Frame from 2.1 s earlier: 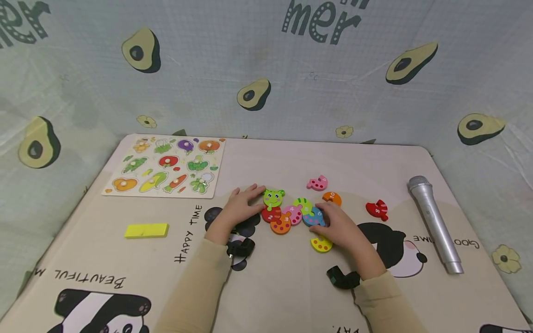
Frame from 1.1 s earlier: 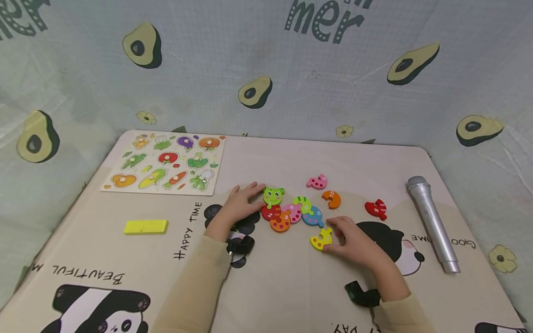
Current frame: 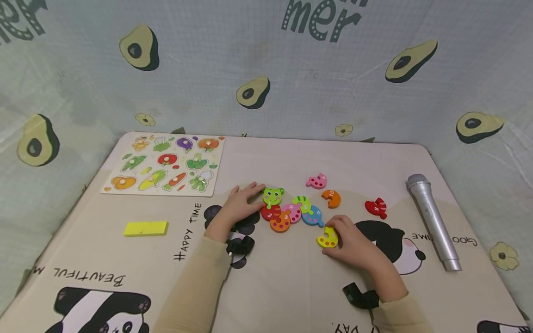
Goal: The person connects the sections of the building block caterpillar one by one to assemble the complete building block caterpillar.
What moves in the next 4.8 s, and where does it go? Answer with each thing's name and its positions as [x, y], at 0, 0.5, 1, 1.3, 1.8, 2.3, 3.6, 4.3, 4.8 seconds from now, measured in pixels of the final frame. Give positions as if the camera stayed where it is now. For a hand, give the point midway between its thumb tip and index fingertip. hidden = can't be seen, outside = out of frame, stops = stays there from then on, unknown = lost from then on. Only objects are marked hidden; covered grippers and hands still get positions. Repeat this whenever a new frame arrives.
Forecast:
yellow caterpillar block: [328, 239] [330, 227] [324, 225] stops
right hand: [320, 240] [322, 227] [316, 225] [317, 224] [316, 226] [317, 226] [363, 208] [368, 207] [368, 206]

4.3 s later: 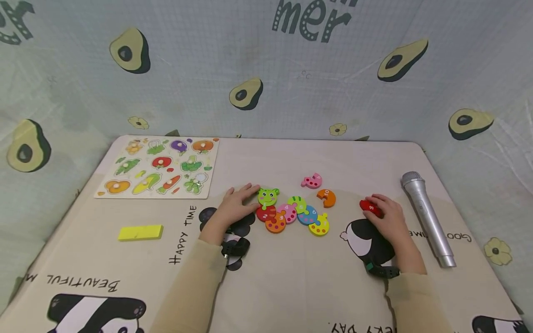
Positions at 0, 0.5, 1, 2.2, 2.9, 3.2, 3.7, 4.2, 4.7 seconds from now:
red caterpillar block: [371, 207] [369, 206] [361, 207] [330, 215] stops
right hand: [363, 205] [363, 204] [353, 207] [322, 217] [321, 217] [325, 210] [318, 187] [306, 184] [306, 184]

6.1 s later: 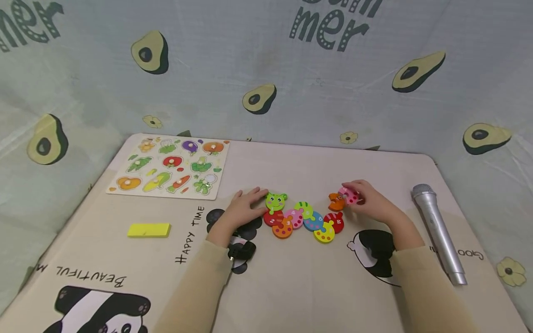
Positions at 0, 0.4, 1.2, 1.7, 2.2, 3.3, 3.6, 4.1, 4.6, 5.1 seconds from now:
pink caterpillar block: [350, 195] [352, 212] [347, 210] [347, 211] stops
orange caterpillar tail block: [336, 201] [336, 201] [336, 201] [336, 201] [336, 201] [336, 201] [336, 201] [327, 198] [340, 197] [363, 216]
right hand: [340, 197] [345, 214] [339, 212] [340, 213] [338, 215] [337, 215] [332, 204] [319, 200] [330, 200] [348, 217]

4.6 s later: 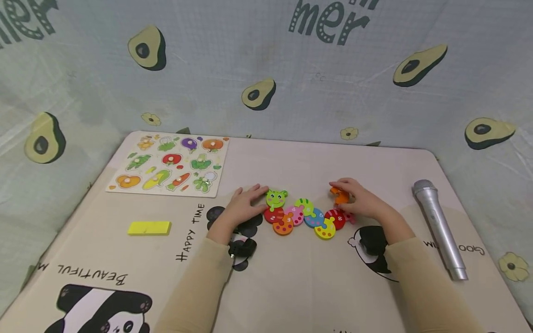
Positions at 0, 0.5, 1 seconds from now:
orange caterpillar tail block: [340, 194] [362, 214] [359, 220]
right hand: [330, 196] [348, 214] [349, 218]

